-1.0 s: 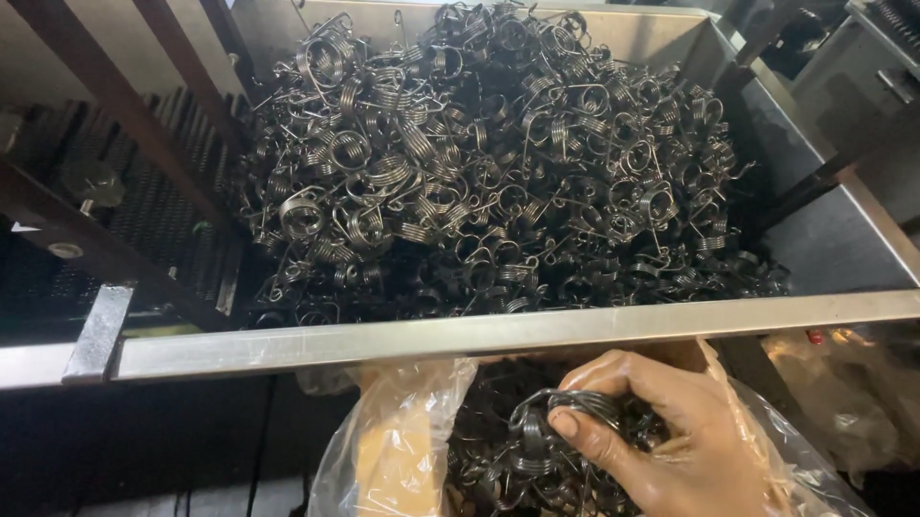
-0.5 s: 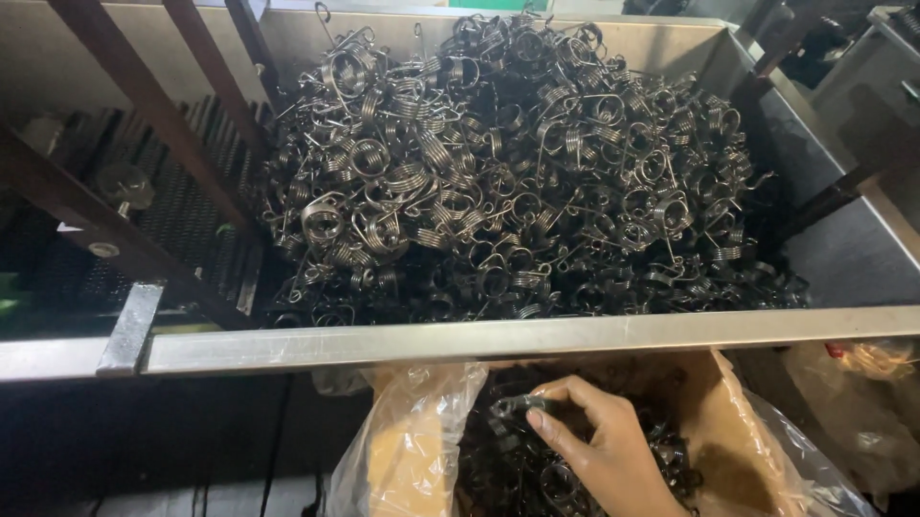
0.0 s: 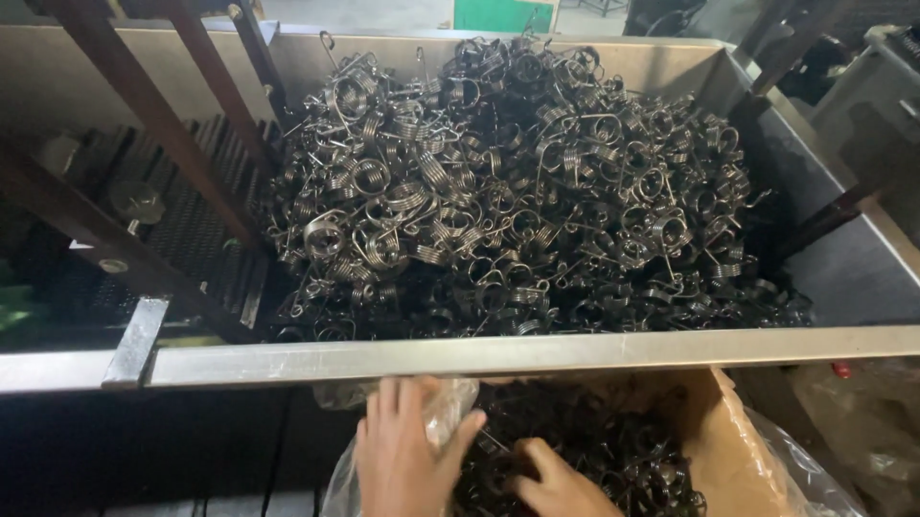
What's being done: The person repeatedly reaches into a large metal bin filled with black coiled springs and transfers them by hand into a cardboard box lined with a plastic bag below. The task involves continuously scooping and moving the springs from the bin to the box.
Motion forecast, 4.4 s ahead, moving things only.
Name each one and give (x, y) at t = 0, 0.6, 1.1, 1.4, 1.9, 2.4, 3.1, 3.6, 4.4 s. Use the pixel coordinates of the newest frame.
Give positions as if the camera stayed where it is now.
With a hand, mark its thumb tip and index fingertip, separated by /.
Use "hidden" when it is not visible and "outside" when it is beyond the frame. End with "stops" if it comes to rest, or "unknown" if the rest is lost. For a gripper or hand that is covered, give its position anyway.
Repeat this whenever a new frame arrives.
left hand: (486, 416)/(434, 396) (383, 409)/(378, 419) (379, 434)/(376, 420) (380, 434)/(380, 423) (384, 422)/(383, 423) (384, 422)/(383, 423) (382, 414)/(381, 418) (385, 424)/(386, 418) (387, 415)/(388, 421)
right hand: (506, 477)/(511, 454) (474, 504)/(485, 492) (445, 425)/(448, 384) (451, 486)/(451, 450) (458, 514)/(434, 428) (439, 487)/(421, 437) (439, 488)/(430, 429) (467, 450)/(493, 443) (508, 422)/(497, 404)

